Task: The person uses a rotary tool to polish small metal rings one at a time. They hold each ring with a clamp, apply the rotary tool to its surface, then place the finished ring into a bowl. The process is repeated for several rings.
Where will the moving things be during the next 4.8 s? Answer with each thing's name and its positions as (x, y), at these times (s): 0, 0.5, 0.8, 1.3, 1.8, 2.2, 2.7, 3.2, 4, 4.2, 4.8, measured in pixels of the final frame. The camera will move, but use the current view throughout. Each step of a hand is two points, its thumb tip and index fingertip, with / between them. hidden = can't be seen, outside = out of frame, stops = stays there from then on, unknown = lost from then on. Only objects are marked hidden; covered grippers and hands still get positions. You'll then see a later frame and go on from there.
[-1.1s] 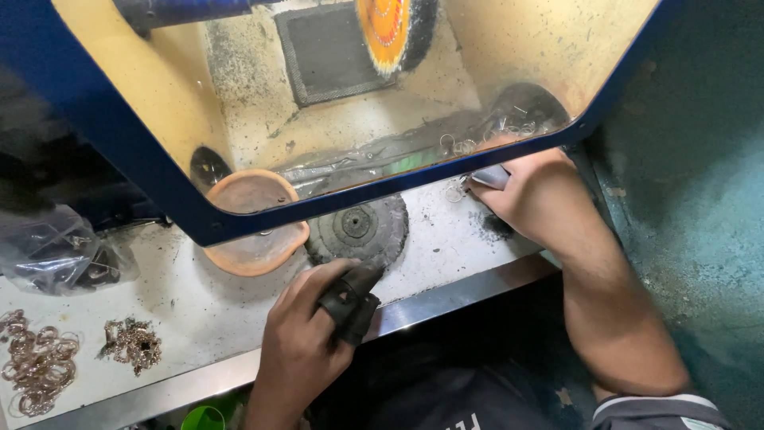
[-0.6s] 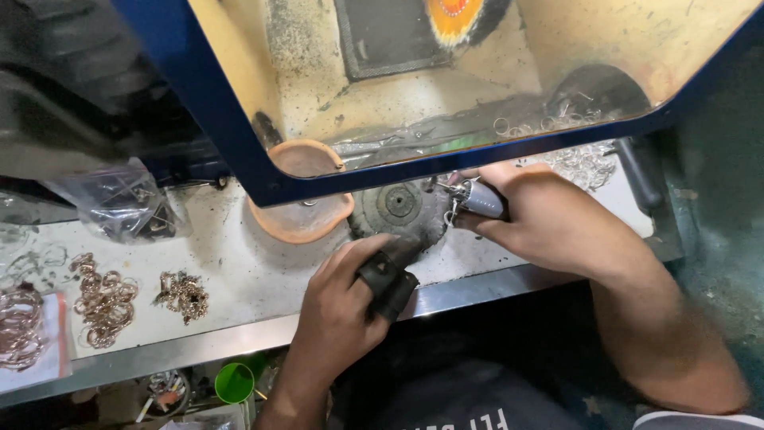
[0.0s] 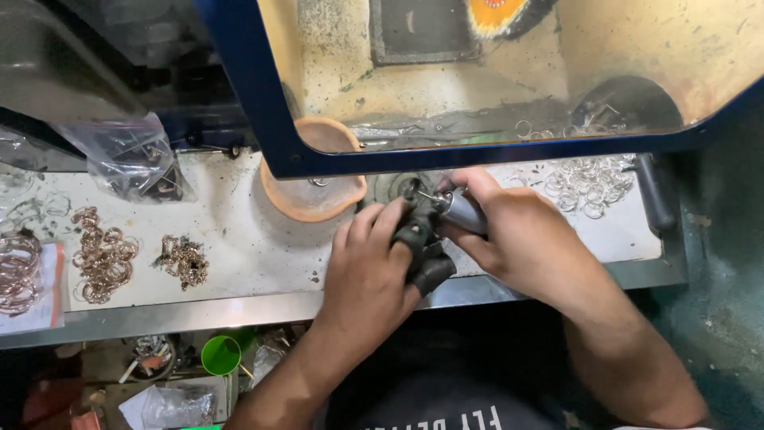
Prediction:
grey rotary tool: (463, 213) (478, 221) (477, 220) (522, 185) (525, 187) (530, 186) (490, 199) (517, 221) (489, 232) stops
left hand: (419, 276)/(408, 239) (419, 262)/(416, 239) (426, 260)/(421, 230) (450, 251)/(426, 226) (450, 254)/(426, 231) (450, 253)/(425, 232) (426, 255)/(416, 240) (412, 258)/(417, 242) (435, 250)/(419, 236) (428, 251)/(415, 243) (421, 252)/(417, 238)
right hand: (443, 234)/(448, 187) (449, 244)/(479, 191) (448, 242)/(483, 194) (503, 189)/(541, 191) (509, 194)/(542, 185) (512, 194)/(546, 180) (451, 237)/(495, 179) (505, 230)/(517, 206) (460, 243)/(478, 219) stops

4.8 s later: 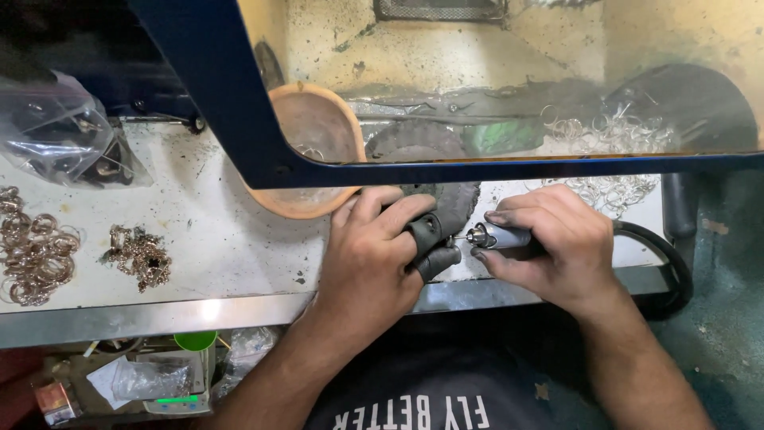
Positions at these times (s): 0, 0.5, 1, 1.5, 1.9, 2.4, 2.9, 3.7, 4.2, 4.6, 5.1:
left hand: (427, 256)/(424, 241) (418, 255)/(424, 236) (401, 262)/(417, 243) (408, 258)/(419, 242) (402, 263)/(418, 244) (411, 259)/(414, 248) (403, 263)/(411, 249) (411, 259)/(416, 247) (409, 257)/(419, 243) (413, 258)/(418, 246) (420, 259)/(417, 247)

